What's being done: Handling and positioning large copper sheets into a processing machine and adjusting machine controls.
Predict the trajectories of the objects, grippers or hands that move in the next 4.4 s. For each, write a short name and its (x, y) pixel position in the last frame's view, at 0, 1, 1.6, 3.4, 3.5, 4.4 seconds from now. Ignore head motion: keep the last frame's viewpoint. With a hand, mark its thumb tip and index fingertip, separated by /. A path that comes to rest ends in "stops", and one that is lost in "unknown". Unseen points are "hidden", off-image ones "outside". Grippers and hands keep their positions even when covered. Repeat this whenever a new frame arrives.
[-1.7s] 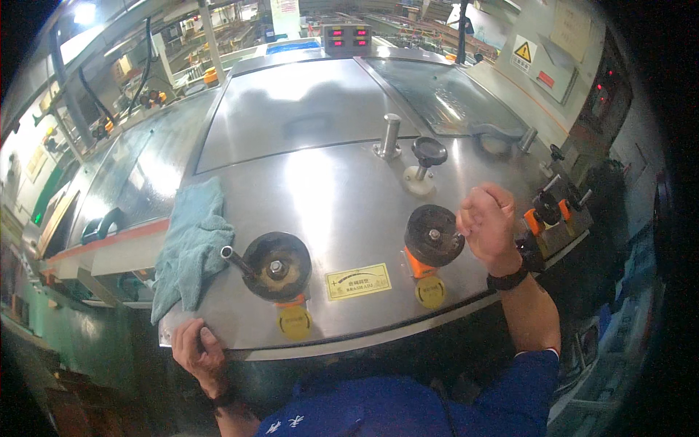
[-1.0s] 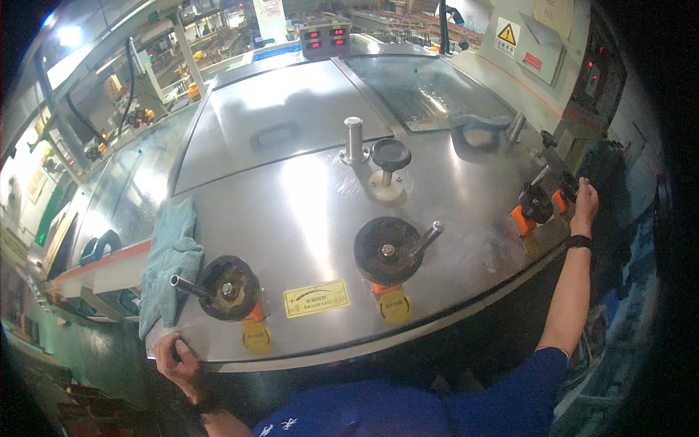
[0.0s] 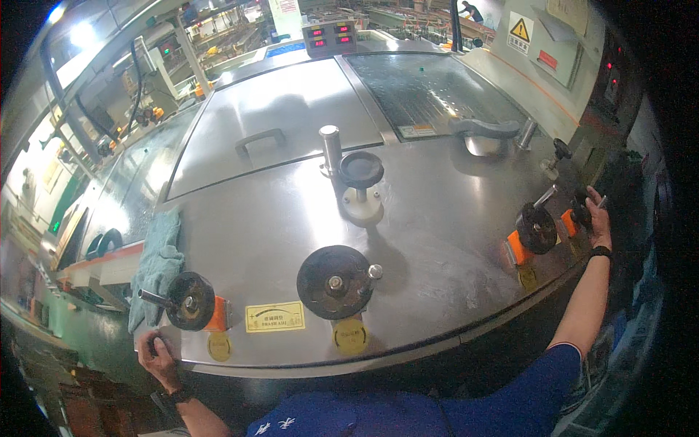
black handwheel with metal crank: (190, 300) (190, 300) (190, 300) (219, 294) (221, 294) (227, 289)
right hand: (589, 199)/(587, 188) (593, 211)/(592, 205) (598, 212)/(607, 206) (183, 256)/(197, 269) (183, 258)/(198, 271) (184, 249)/(196, 261)

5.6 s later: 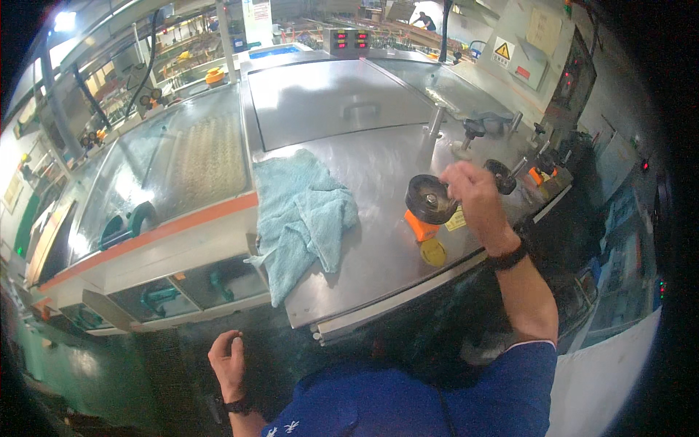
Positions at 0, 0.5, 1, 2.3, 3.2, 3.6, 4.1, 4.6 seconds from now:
black handwheel with metal crank: (431, 199) (410, 206) (410, 206) (410, 206) hidden hidden hidden hidden
left hand: (237, 340)/(238, 335) (255, 322)/(258, 317) (253, 315)/(250, 297) (266, 315)/(249, 300) (107, 397)/(103, 389) (69, 392)/(67, 388) unknown
right hand: (448, 173)/(441, 182) (403, 176)/(394, 172) (556, 146)/(554, 145) (546, 137)/(553, 135) (157, 353)/(149, 332) (84, 302)/(82, 296) (38, 278)/(39, 271) (43, 273)/(46, 272)

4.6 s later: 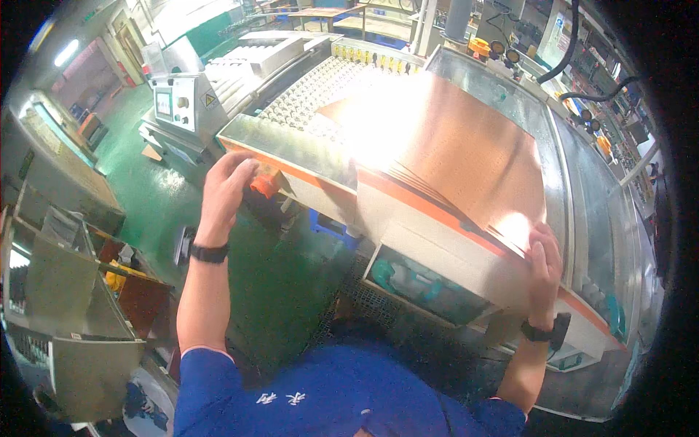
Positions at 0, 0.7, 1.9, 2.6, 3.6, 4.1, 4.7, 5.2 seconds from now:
large copper sheet: (442, 151) (443, 143) (374, 113) (385, 123) (396, 117) stops
large copper sheet: hidden (468, 175) (468, 175) (468, 175) (449, 145) (451, 148) (460, 151) (460, 148)
left hand: (249, 161)/(253, 156) (350, 108)/(357, 111) (312, 112)/(313, 115) (330, 129)/(326, 132) (355, 111)/(365, 120) (349, 108)/(356, 106) (353, 107)/(363, 114) (342, 104)/(350, 111)
right hand: (540, 246)/(533, 241) (545, 236)/(547, 244) (545, 247)/(552, 252) (544, 243)/(550, 248) (500, 206)/(509, 225) (532, 222)/(539, 242) (530, 221)/(530, 242) (527, 219)/(531, 236)

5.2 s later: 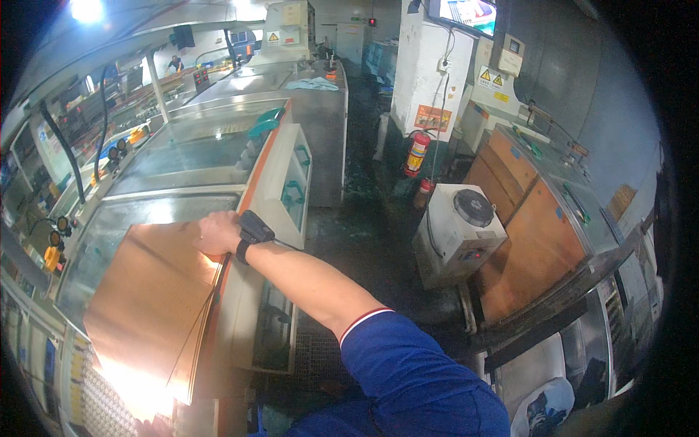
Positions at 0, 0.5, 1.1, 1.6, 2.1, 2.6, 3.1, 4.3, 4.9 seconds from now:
large copper sheet: (150, 309) (149, 310) (114, 369) (118, 422) (126, 414) (119, 407) (117, 406) (107, 424) (107, 424)
large copper sheet: (195, 276) (195, 276) (195, 276) (195, 276) (195, 276) (195, 276) (195, 276) (181, 308) (176, 294)
left hand: (139, 423)/(143, 415) (139, 421)/(139, 414) outside outside outside outside (156, 433)/outside (166, 432)/(163, 427) (163, 424)/(162, 420)
right hand: (198, 242)/(210, 235) (200, 242)/(210, 233) (211, 231)/(223, 221) (204, 230)/(216, 220) (201, 233)/(213, 224) (206, 230)/(219, 221) (208, 229)/(222, 218) stops

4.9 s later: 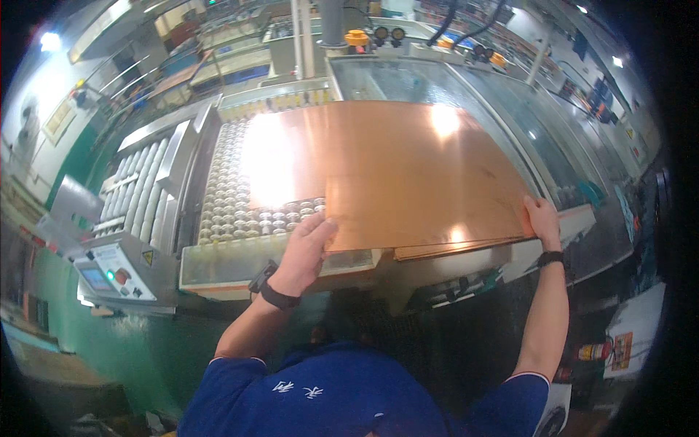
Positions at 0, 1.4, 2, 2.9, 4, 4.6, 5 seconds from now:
large copper sheet: (421, 177) (422, 177) (422, 175) (421, 182) (421, 182) (413, 171) (321, 162)
left hand: (333, 222)/(338, 220) (338, 222)/(339, 228) (335, 222)/(342, 218) (328, 223)/(336, 216) (331, 221)/(342, 213) (309, 214)/(318, 199) (219, 204)/(228, 193)

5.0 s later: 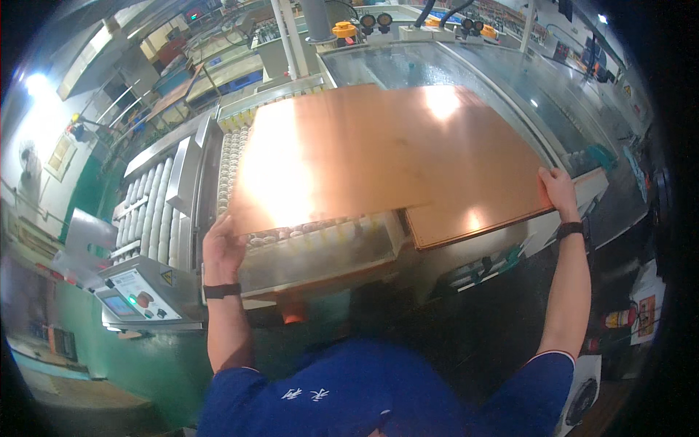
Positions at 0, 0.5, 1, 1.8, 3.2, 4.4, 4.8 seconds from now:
large copper sheet: (325, 158) (267, 180) (280, 181) (297, 176) stops
large copper sheet: (475, 169) (475, 169) (475, 169) (507, 174) (438, 159) (423, 163) (423, 163)
left hand: (229, 216)/(237, 203) (205, 232)/(210, 227) (223, 218)/(226, 222) (357, 212)/(360, 203) (365, 215)/(366, 203) (370, 213)/(375, 207) (371, 213)/(374, 208)
right hand: (542, 169)/(548, 179) (540, 166)/(547, 177) (547, 168)/(552, 169) (524, 175)/(533, 169) (535, 170)/(542, 166) stops

